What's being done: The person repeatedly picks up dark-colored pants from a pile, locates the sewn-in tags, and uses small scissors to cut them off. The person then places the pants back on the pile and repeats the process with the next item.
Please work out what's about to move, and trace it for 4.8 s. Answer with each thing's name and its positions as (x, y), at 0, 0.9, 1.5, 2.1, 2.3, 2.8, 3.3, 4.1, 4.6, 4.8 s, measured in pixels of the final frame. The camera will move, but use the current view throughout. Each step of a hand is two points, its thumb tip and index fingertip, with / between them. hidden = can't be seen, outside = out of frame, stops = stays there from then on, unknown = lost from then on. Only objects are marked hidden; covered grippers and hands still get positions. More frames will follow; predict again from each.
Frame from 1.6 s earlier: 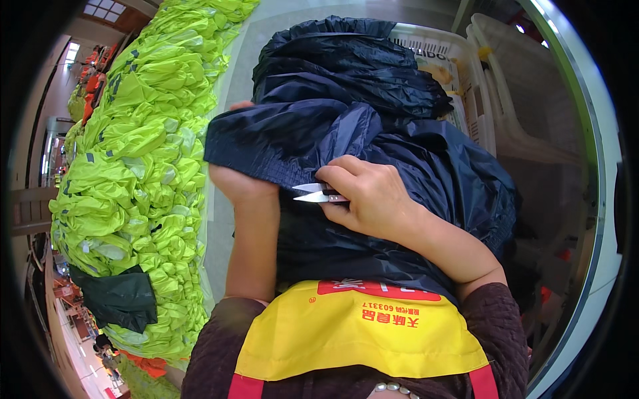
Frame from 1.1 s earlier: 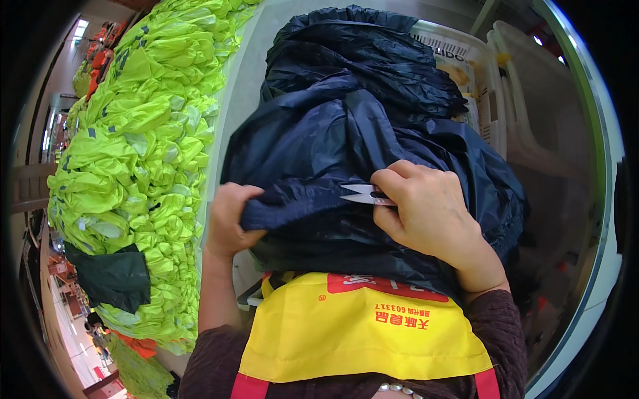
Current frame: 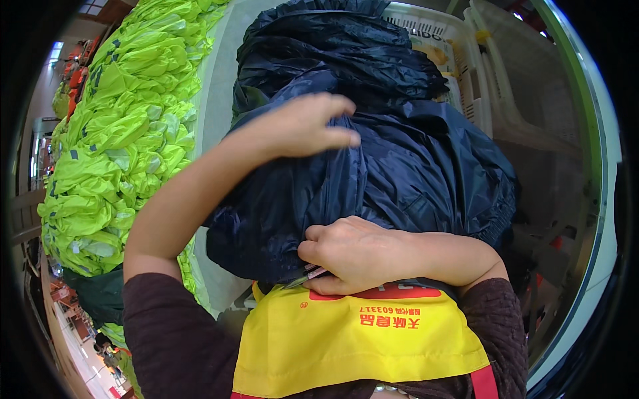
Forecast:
small thread snip scissors: (312, 273) (318, 265) (505, 156) (544, 161) (543, 180) (538, 217) (532, 241) hidden hidden hidden
dark navy pants: (334, 180) (334, 177) (367, 175) (434, 172) (442, 174) (428, 180) (441, 199) (415, 164) (374, 185) (370, 197)
left hand: (353, 144)/(347, 120) (311, 113)/(310, 115) (305, 111)/(293, 87) (399, 150)/(391, 138) (374, 135)/(386, 126) (379, 113)/(379, 107) (413, 191)/(414, 176) (417, 196)/(421, 186) (363, 90)/(360, 90) (333, 128)/(323, 125)
right hand: (315, 281)/(318, 259) (329, 269)/(331, 249) (515, 177)/(480, 196) (516, 175)/(518, 147) (549, 244)/(549, 211) (512, 289)/(511, 275) (504, 260)/(513, 235) (534, 104)/(515, 95) (402, 156)/(402, 156) (402, 154)/(403, 158)

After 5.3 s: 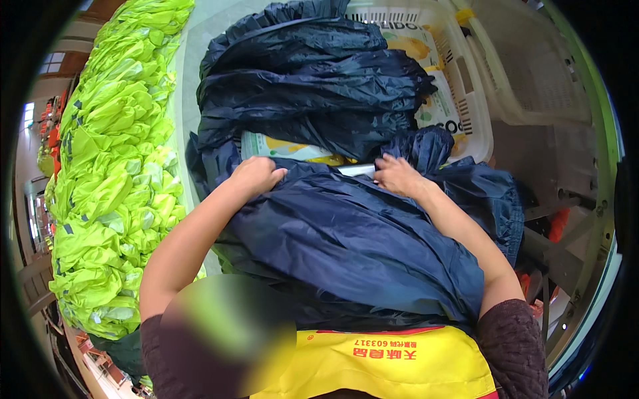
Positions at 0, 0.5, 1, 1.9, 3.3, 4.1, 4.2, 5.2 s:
small thread snip scissors: hidden (380, 159) (390, 129) (391, 118) (345, 225) (463, 131) (457, 130) (383, 201)
dark navy pants: (359, 234) (429, 321) stops
dark navy pants with white tag: (324, 105) (346, 87) (363, 95) (404, 327) hidden outside outside hidden
left hand: (282, 174)/(271, 175) (329, 87)/(321, 76) (338, 104)/(336, 99) (287, 258)/(282, 249) (175, 391)/(156, 333) (375, 195)/(346, 163) (406, 216)/(368, 194) (322, 267)/(339, 258)
right hand: (376, 185)/(376, 178) (384, 162)/(384, 163) (384, 139)/(378, 142) (395, 124)/(359, 123) (340, 249)/(326, 219) (401, 156)/(390, 119) (401, 150)/(392, 118) (378, 225)/(365, 182)

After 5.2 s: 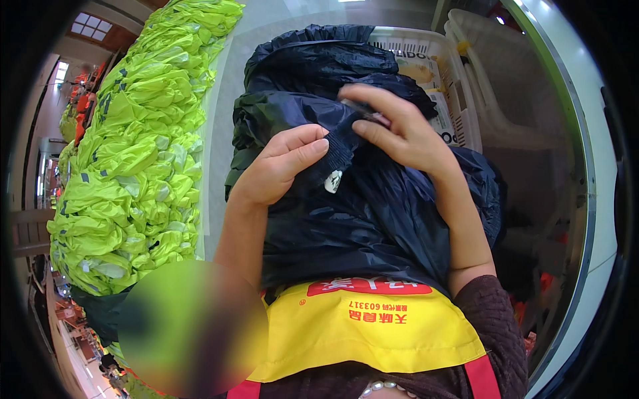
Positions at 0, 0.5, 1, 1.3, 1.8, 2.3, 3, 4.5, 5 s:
small thread snip scissors: (365, 112) (391, 99) (370, 102) (367, 105) (389, 105) (400, 128) (366, 133) (377, 133) (428, 120)
dark navy pants with white tag: (305, 125) (325, 139) (320, 135) (332, 149) (321, 118) (324, 122) (312, 121) (305, 130) (312, 125)
left hand: (323, 141)/(335, 146) (360, 196)/(366, 190) (364, 185)/(372, 173) (361, 169)/(360, 155) (360, 143)/(358, 137) (364, 154)/(366, 145) (355, 151)/(357, 138) (370, 167)/(363, 158) (363, 162)/(359, 157)
right hand: (362, 125)/(356, 102) (366, 119)/(376, 113) (353, 115)/(357, 121) (350, 119)/(359, 132) (370, 128)/(349, 110) (365, 116)/(363, 102) (367, 140)/(372, 144) (351, 147)/(344, 132) (399, 136)/(390, 133)

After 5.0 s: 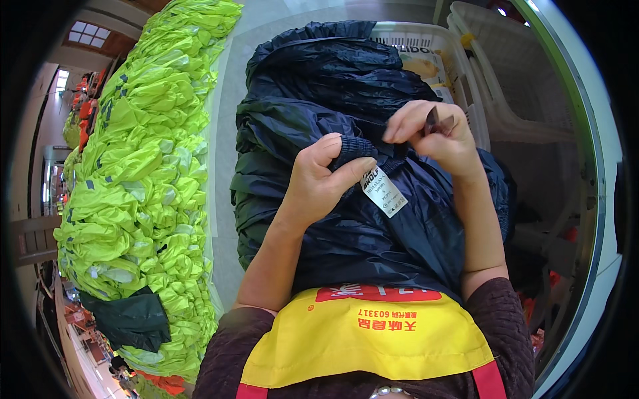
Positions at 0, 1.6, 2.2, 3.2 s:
small thread snip scissors: (437, 124) (427, 89) (371, 139) (330, 224)
dark navy pants with white tag: (315, 130) (335, 132) (323, 135) (306, 148)
left hand: (369, 167)/(364, 162) (373, 178)/(367, 172) (352, 196)/(347, 180) (277, 90)/(295, 89)
right hand: (406, 142)/(397, 138) (407, 84)/(398, 96) (358, 163)/(352, 149) (329, 215)/(330, 209)

